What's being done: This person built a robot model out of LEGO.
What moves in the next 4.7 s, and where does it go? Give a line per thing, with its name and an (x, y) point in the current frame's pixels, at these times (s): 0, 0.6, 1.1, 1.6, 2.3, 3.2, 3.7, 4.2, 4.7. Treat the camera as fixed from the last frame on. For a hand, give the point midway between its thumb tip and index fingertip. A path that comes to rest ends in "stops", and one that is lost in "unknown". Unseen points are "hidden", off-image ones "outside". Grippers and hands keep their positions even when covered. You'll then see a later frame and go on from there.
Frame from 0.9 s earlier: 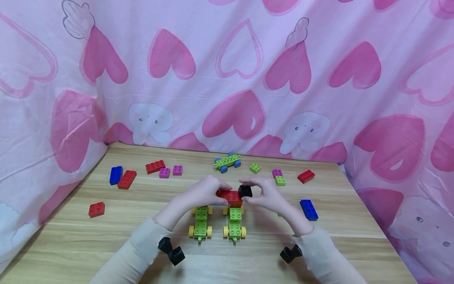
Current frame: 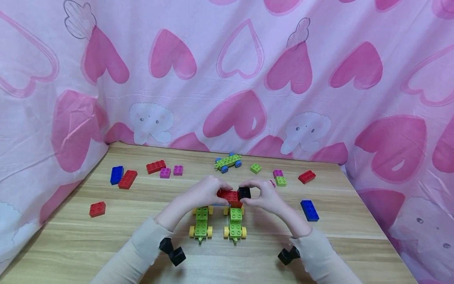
left hand: (232, 199) (232, 199) (232, 199) (231, 199) (232, 199) (227, 192) (218, 194) (214, 199) (214, 200)
right hand: (241, 194) (240, 194) (240, 194) (240, 195) (240, 195) (256, 171) (261, 165) stops

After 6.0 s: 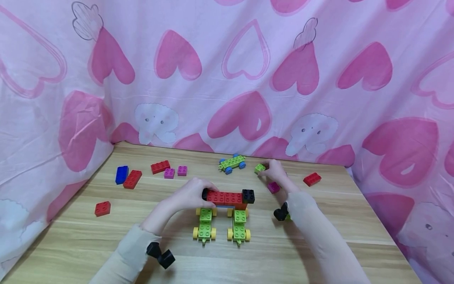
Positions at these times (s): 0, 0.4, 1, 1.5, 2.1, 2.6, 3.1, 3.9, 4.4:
lime green square brick: (260, 169) (257, 164) (243, 167) (231, 178) (222, 188) (220, 191) stops
right hand: (260, 169) (258, 165) (243, 166) (229, 178) (220, 189) (219, 194) stops

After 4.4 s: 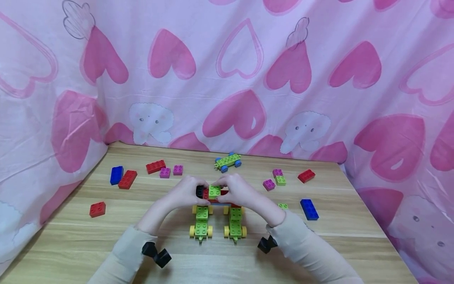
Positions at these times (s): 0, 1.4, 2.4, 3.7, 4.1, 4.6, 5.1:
left hand: (210, 199) (211, 198) (216, 193) stops
right hand: (213, 193) (214, 193) (236, 177) (282, 179) stops

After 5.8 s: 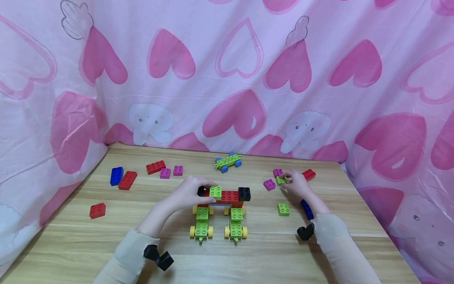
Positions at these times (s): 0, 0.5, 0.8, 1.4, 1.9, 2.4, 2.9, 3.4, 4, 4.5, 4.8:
lime green square brick: (281, 180) (281, 180) (281, 180) (281, 183) (283, 181) (275, 171) (253, 169) (235, 181) (228, 191) stops
right hand: (283, 181) (281, 181) (281, 182) (281, 184) (282, 181) (276, 172) (251, 170) (232, 183) (224, 192) stops

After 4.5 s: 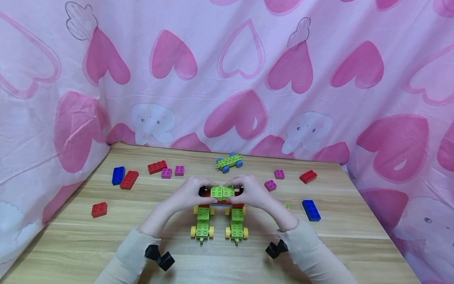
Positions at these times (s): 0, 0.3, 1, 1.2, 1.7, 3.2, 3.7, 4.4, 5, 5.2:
left hand: (219, 195) (219, 195) (219, 195) (219, 195) (218, 195) (222, 203) stops

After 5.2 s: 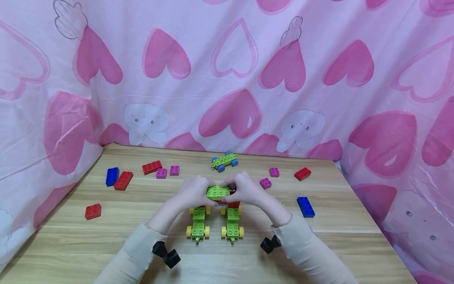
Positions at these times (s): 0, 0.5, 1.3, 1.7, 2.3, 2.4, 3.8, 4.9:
blue rectangular brick: (306, 207) (306, 207) (306, 207) (306, 207) (306, 207) (306, 207) (306, 206) (278, 177)
left hand: (218, 202) (218, 202) (221, 196) (218, 192) stops
right hand: (220, 195) (220, 195) (247, 178) (274, 178) (300, 189) (302, 191) (308, 208) (279, 178)

